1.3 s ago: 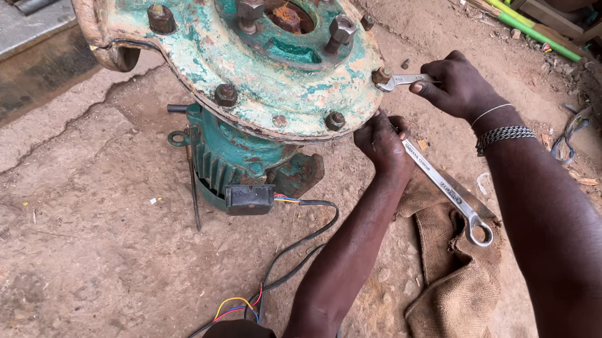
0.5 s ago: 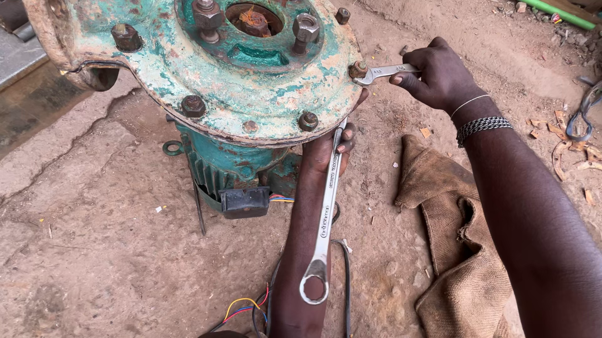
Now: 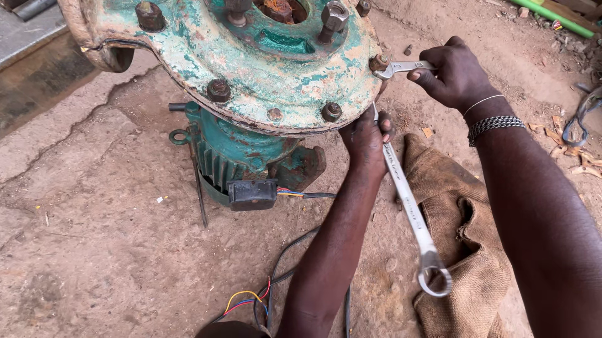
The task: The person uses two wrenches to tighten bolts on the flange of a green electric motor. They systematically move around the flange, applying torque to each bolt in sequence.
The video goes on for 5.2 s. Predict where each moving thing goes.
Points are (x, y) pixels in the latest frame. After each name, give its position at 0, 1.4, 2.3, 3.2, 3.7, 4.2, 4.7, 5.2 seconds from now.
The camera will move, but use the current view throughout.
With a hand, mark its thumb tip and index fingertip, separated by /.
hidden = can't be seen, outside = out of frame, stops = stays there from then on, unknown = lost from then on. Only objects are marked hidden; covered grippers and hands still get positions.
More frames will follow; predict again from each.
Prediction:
long double ring spanner: (405, 195) (408, 189) (369, 204) (403, 207) (421, 249) (410, 235) (409, 217) (402, 204)
double open-end wrench: (421, 66) (419, 97) (402, 105) (457, 117) (425, 161) (348, 170) (312, 126) (331, 133)
left hand: (367, 100)/(367, 97) (360, 95)/(366, 84) (368, 139)/(383, 125) (413, 145)/(430, 132) (446, 182)/(451, 179) (359, 149)/(319, 120) (303, 93)/(315, 86) (360, 101)/(359, 106)
right hand: (396, 73)/(421, 77) (402, 102)/(439, 130) (391, 112)/(418, 129) (450, 125)/(452, 140) (429, 229)/(434, 211) (408, 235)/(411, 225) (406, 201)/(406, 201) (393, 182)/(397, 177)

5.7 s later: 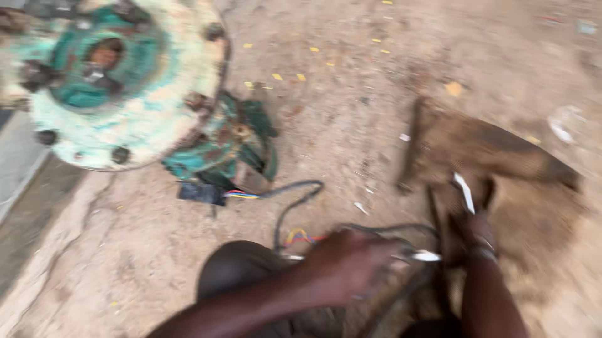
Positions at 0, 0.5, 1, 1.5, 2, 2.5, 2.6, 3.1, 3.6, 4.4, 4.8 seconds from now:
long double ring spanner: (470, 208) (524, 252) outside outside outside outside outside outside outside outside outside
double open-end wrench: (376, 256) (369, 217) (364, 184) (347, 185) (404, 165) (397, 113) (374, 99) (371, 131) (346, 91) (319, 62) (311, 76)
left hand: (386, 276)/(400, 257) (444, 223)/(442, 209) (337, 183)/(338, 171) (310, 192)/(306, 190) (356, 148)/(371, 147) (348, 117)/(363, 111) (336, 110)/(337, 112) (334, 144)/(326, 147) (314, 112)/(300, 118) (277, 82)/(279, 73) (266, 90)/(264, 86)
right hand: (446, 208)/(475, 207) (480, 224)/(501, 236) outside outside outside outside outside outside outside outside (223, 31)/(220, 17)

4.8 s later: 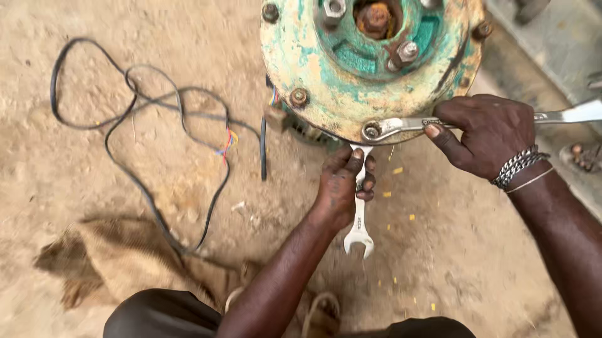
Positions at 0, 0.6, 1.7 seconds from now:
long double ring spanner: (489, 120) (497, 113) (268, 143)
double open-end wrench: (359, 199) (384, 170) (367, 164)
left hand: (361, 152)/(367, 151) (379, 120)/(384, 122) (356, 119)/(358, 120)
right hand: (430, 128)/(451, 128) (464, 123)/(468, 108) (290, 121)/(278, 125)

